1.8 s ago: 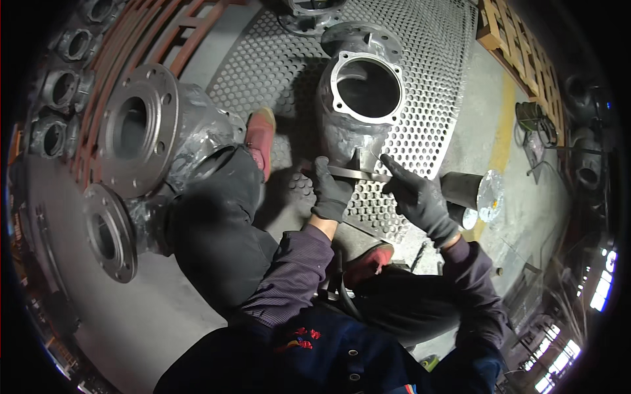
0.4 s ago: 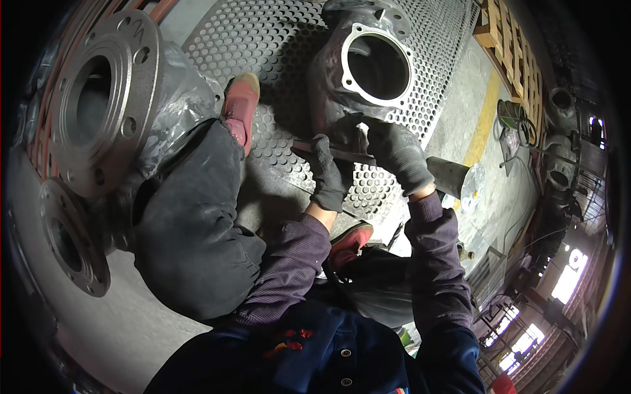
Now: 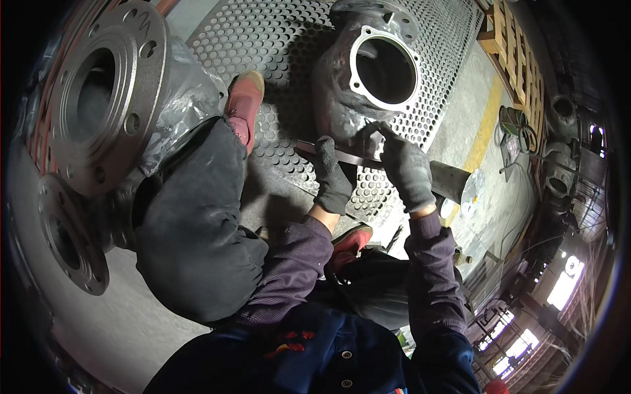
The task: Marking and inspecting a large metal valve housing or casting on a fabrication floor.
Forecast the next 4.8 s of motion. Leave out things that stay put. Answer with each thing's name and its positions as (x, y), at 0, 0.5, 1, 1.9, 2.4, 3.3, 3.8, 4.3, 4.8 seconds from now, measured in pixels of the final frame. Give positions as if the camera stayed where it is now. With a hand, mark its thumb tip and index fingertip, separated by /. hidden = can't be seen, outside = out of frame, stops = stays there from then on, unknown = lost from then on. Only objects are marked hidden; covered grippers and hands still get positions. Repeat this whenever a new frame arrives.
grey flanged valve housing: (365, 94) (358, 91) (364, 85) (363, 78) (361, 86) stops
narrow metal putty knife: (373, 124) (356, 119) (415, 175) (348, 111) (354, 116) (348, 114) (347, 125) (360, 118) (384, 142)
left hand: (322, 137)/(342, 132) (315, 138)/(338, 133) (348, 126)/(309, 98) (319, 135)/(322, 138) (347, 156)/(335, 149) (330, 153)/(338, 153) (335, 153)/(337, 149) (335, 154)/(334, 150) (351, 136)/(317, 115)
right hand: (380, 143)/(377, 128) (371, 139)/(365, 126) (414, 194)/(416, 170) (352, 148)/(351, 120) (352, 149)/(358, 142) (349, 149)/(355, 141) (353, 149)/(362, 138) (365, 143)/(364, 130) (393, 169)/(386, 148)

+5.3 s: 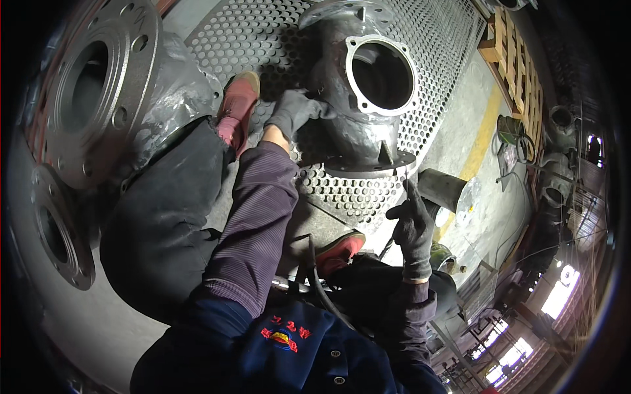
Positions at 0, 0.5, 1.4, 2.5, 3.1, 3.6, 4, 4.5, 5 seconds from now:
grey flanged valve housing: (363, 93) (344, 83) (348, 81) (340, 85) (339, 81) (346, 85) (339, 84) (336, 90) (342, 90)
narrow metal putty knife: (407, 179) (402, 180) (339, 127) (394, 176) (405, 184) (434, 138) (395, 139) (354, 173) (332, 156)
left hand: (304, 98)/(306, 101) (306, 118)/(292, 105) (300, 146)/(304, 142) (339, 125)/(327, 116) (287, 111)/(292, 101) (306, 153)/(330, 158) (299, 143)/(325, 144) (257, 73)/(270, 80) (259, 42)/(269, 43)
right hand: (400, 213)/(404, 180) (399, 209)/(407, 177) (337, 149)/(341, 141) (394, 206)/(389, 199) (397, 213)/(393, 193) (424, 152)/(420, 145) (389, 150)/(383, 145) (348, 186)/(353, 162) (331, 174)/(333, 154)

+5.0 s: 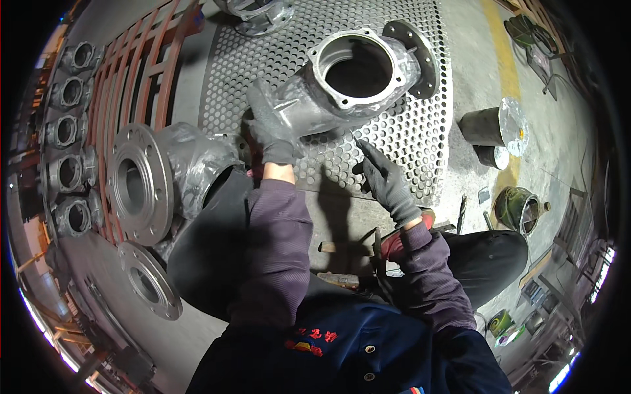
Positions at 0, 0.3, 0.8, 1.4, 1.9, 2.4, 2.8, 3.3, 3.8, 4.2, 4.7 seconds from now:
grey flanged valve housing: (340, 87) (337, 85) (336, 87) (339, 86) (349, 105) (363, 159) (371, 161) (373, 161) (367, 161) (361, 161) (368, 155)
narrow metal putty knife: (360, 146) (383, 135) (438, 113) (421, 54) (443, 100) (504, 169) (474, 127) (464, 116) (455, 104) (467, 127) (413, 186)
left hand: (249, 92)/(263, 84) (280, 108)/(254, 97) (251, 107)/(250, 102) (279, 96)/(268, 85) (258, 95)/(271, 83) (279, 165)/(268, 144) (278, 164)/(265, 142) (283, 166)/(268, 144) (270, 163)/(260, 144) (269, 158)/(259, 146) (285, 151)/(261, 140)
right hand: (365, 163)/(361, 143) (388, 157)/(384, 138) (430, 121)/(431, 112) (412, 71)/(411, 55) (424, 118)/(428, 102) (503, 157)/(490, 141) (463, 123)/(443, 121) (443, 126)/(435, 115) (432, 112)/(429, 113) (458, 116)/(438, 116) (382, 184)/(370, 179)

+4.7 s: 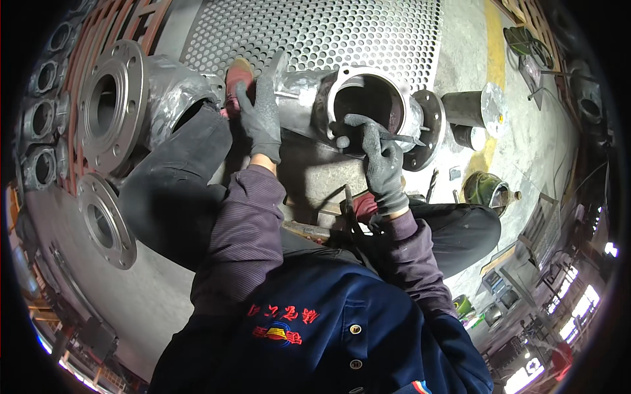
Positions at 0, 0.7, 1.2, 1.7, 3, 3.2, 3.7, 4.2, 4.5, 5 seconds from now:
grey flanged valve housing: (347, 110) (340, 110) (345, 110) (346, 109) (339, 110) (350, 108) (353, 92) (348, 84) (350, 83) (357, 85)
narrow metal putty knife: (392, 137) (377, 137) (398, 171) (464, 185) (452, 117) (457, 116) (451, 93) (452, 81) (455, 80) (459, 80)
left hand: (264, 95)/(242, 82) (259, 95)/(241, 84) (258, 96)/(248, 80) (264, 68)/(275, 63) (268, 107)/(246, 79) (250, 72)/(267, 71) (266, 32)/(274, 40) (275, 25)/(273, 27) (278, 19)/(289, 38) (289, 23)/(285, 37)
right hand: (363, 129)/(349, 127) (371, 124)/(348, 123) (419, 163)/(399, 153) (460, 184)/(455, 171) (440, 124)/(445, 114) (446, 124)/(449, 115) (445, 99)/(446, 93) (449, 84)/(446, 81) stops

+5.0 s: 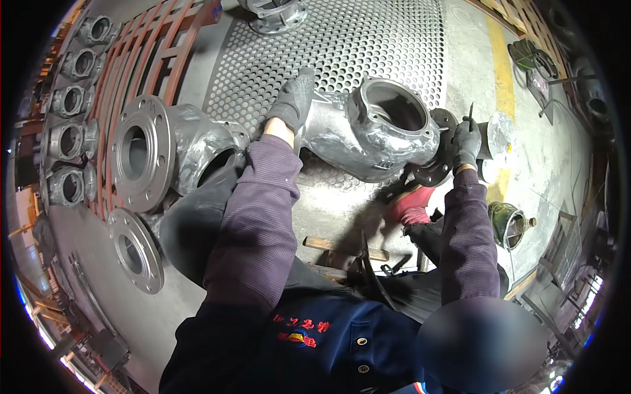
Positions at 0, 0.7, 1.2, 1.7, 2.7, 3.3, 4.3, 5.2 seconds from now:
grey flanged valve housing: (373, 130) (382, 130) (373, 126) (359, 131) stops
narrow metal putty knife: (471, 114) (482, 108) (404, 123) (384, 102) (383, 101) (385, 103) (395, 101) (383, 100)
left hand: (305, 74)/(303, 86) (320, 98)/(295, 86) (329, 86)/(300, 78) (328, 87)/(294, 77) (332, 85)/(296, 75) stops
right hand: (465, 121)/(462, 119) (476, 117)/(478, 112) (425, 145)/(403, 115) (410, 115)/(388, 104) (408, 102)/(386, 97) (402, 99)/(387, 97) (413, 94)/(404, 93) (399, 90)/(391, 93)

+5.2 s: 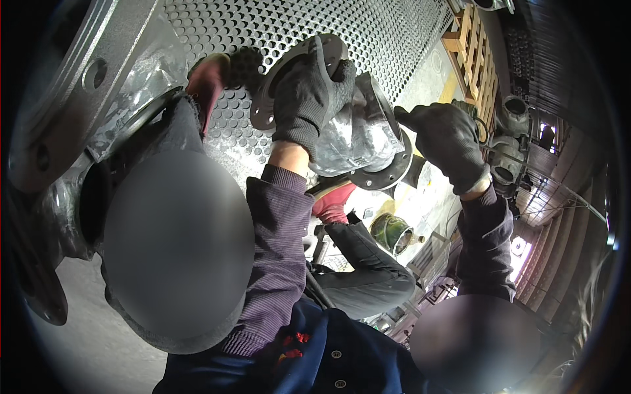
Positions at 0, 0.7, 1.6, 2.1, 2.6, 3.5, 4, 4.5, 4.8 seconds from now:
grey flanged valve housing: (350, 130) (348, 128) (354, 126) (352, 125) (348, 123) (331, 112) (343, 120) (347, 126) (339, 121)
narrow metal putty knife: (392, 118) (381, 111) (403, 140) (385, 144) (382, 157) (410, 195) (409, 195) (411, 183) (407, 188)
left hand: (349, 69)/(313, 35) (349, 68)/(311, 34) (347, 69)/(312, 34) (338, 65)/(306, 40) (323, 56)/(297, 34) (315, 40)/(313, 43) (332, 51)/(327, 41) (341, 54)/(334, 36) (324, 44)/(326, 32)
right hand: (415, 122)/(403, 117) (410, 110)/(397, 107) (412, 157)/(408, 137) (385, 166)/(392, 145) (376, 189)/(402, 150) (405, 207)/(410, 199) (405, 205)/(405, 196) (410, 198)/(408, 185) (405, 205)/(408, 189)

